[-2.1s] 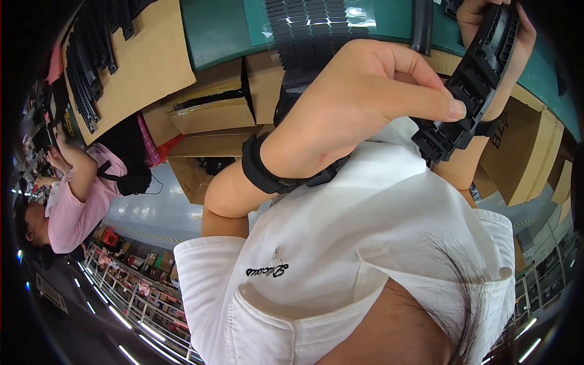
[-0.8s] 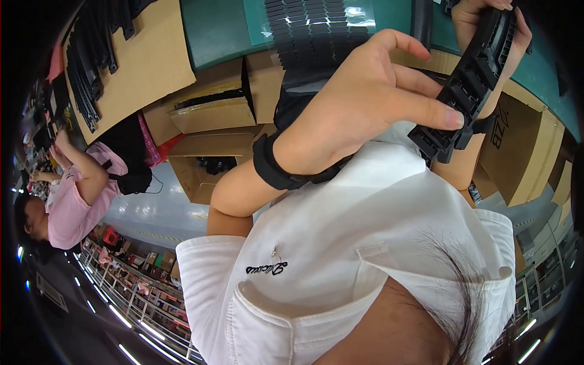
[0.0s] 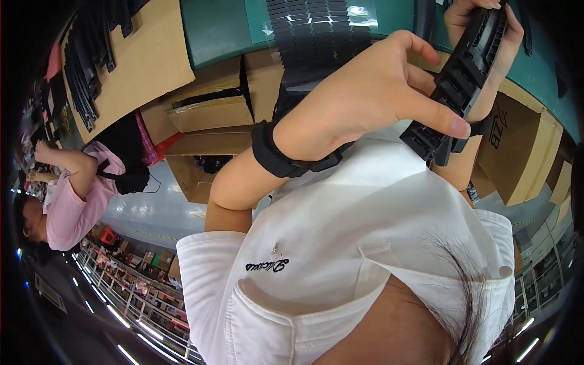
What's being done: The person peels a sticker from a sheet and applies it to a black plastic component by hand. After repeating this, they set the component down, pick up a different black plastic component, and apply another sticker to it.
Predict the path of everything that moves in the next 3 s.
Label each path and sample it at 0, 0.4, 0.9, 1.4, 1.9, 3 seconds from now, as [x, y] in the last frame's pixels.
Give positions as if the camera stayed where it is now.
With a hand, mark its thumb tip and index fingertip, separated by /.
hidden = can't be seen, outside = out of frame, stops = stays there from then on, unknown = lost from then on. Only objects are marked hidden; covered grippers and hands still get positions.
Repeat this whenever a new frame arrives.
bundle of black plastic components: [462, 78] [459, 74] [478, 78] [459, 74] [458, 71] [461, 80]
left hand: [461, 134]/[436, 69] [451, 134]/[436, 73] [452, 110]/[446, 80] [469, 133]/[442, 77] [351, 38]/[346, 25] [376, 61]/[370, 53]

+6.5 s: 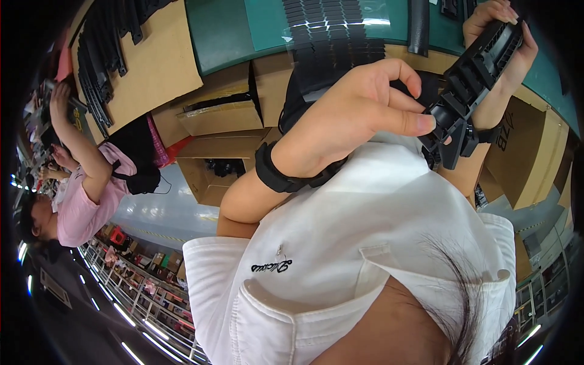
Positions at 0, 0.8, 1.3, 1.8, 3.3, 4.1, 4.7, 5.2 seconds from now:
bundle of black plastic components: [473, 78] [467, 68] [477, 58] outside hidden hidden hidden hidden
bundle of black plastic strips: [452, 7] [452, 7] [452, 7] [452, 7] [452, 7] outside hidden outside
left hand: [428, 124]/[415, 91] [431, 115]/[409, 90] [423, 70]/[416, 68] [344, 30]/[327, 16] outside outside outside [418, 8]/[405, 14]

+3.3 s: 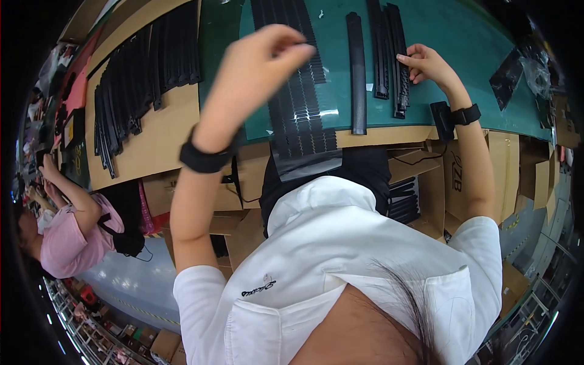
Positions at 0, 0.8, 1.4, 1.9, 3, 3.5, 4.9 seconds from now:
bundle of black plastic strips: [389, 53] [393, 56] [405, 55] [327, 65] [264, 100] [279, 102] [311, 106]
small white paper scrap: [369, 87] [369, 87] [369, 87] [369, 87] hidden hidden [339, 90]
left hand: [307, 54]/[297, 40] [374, 54]/[360, 36] [357, 45]/[355, 52] [344, 102]/[341, 106] [271, 135]/[287, 125] [263, 123]/[298, 132] [322, 129]/[324, 133]
right hand: [395, 53]/[408, 59] [392, 56]/[396, 59] [403, 39]/[402, 49] [401, 32]/[390, 28] [358, 72]/[375, 42] [361, 77]/[364, 40] [354, 67]/[341, 40]

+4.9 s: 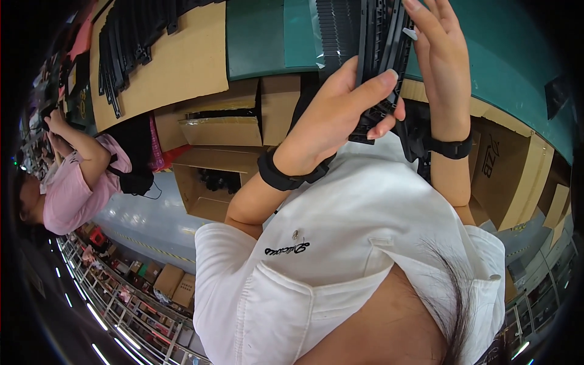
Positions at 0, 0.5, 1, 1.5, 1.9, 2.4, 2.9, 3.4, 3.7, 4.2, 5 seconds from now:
bundle of black plastic strips: [383, 41] [410, 44] [406, 57] [396, 62] [397, 65] [385, 61] [397, 68] [386, 57] [384, 50] [457, 111] [467, 93]
clear sheet of black stickers: [338, 27] [338, 27] [338, 27] [338, 27] [338, 27] [338, 27] [338, 27] [338, 27] [338, 27] [338, 27] [350, 17]
small white paper scrap: [410, 34] hidden hidden hidden hidden hidden [413, 56] [398, 53] [448, 91] hidden hidden
left hand: [390, 71]/[387, 77] [382, 55]/[407, 89] [387, 46]/[420, 79] [389, 51]/[417, 77] [377, 42]/[419, 83] [421, 81]/[413, 86] [398, 111]/[396, 118] [401, 112]/[391, 102] [402, 104]/[393, 98] [458, 126]/[454, 149] [367, 80]/[355, 45]
right hand: [436, 16]/outside outside [408, 1]/outside [391, 7]/outside [389, 13]/outside [378, 9]/outside [437, 12]/outside [401, 57]/[410, 31] [459, 90]/[458, 77] [481, 85]/[449, 48] [499, 71]/[488, 64]

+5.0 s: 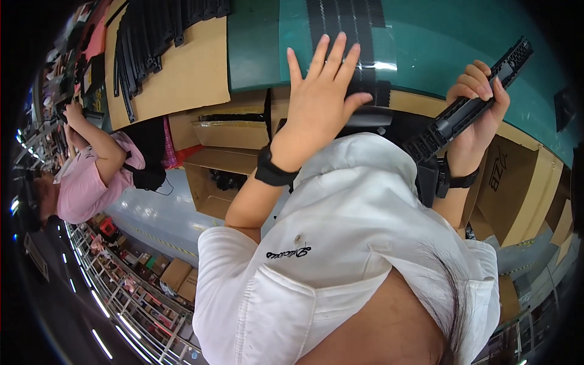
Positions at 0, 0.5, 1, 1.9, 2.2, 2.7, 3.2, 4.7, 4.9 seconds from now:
bundle of black plastic strips: [465, 108] [460, 97] [459, 89] [456, 89] [457, 85] [461, 88] [462, 94] [472, 102] [471, 101]
clear sheet of black stickers: [347, 32] [333, 23] [338, 28] stops
left hand: [365, 93]/[353, 59] [368, 71]/[362, 55] [367, 58]/[362, 56] unknown
right hand: [499, 84]/[489, 77] [474, 77]/[467, 73] [472, 68]/[464, 62] [478, 59]/[468, 57] [477, 52]/[468, 49] [479, 35]/[474, 36] [486, 38]/[481, 42] [502, 46]/[504, 68] [503, 46]/[504, 69]

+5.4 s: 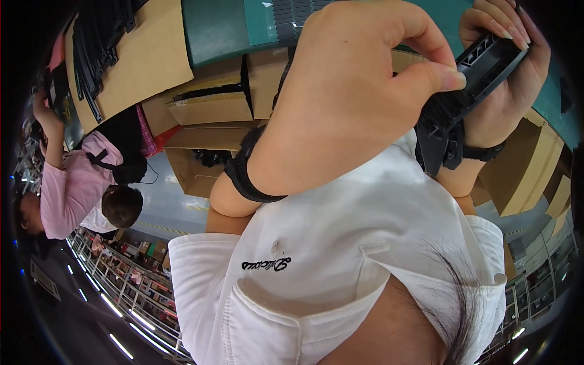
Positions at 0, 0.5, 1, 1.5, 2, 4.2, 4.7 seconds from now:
bundle of black plastic strips: [485, 62] [479, 57] [468, 55] [479, 71] [472, 59] hidden [481, 64]
left hand: [430, 95]/[419, 86] [440, 85]/[427, 73] [443, 79]/[432, 64] [354, 30]/[346, 22] [347, 7]/[339, 0] [432, 96]/[423, 85] [436, 101]/[426, 90]

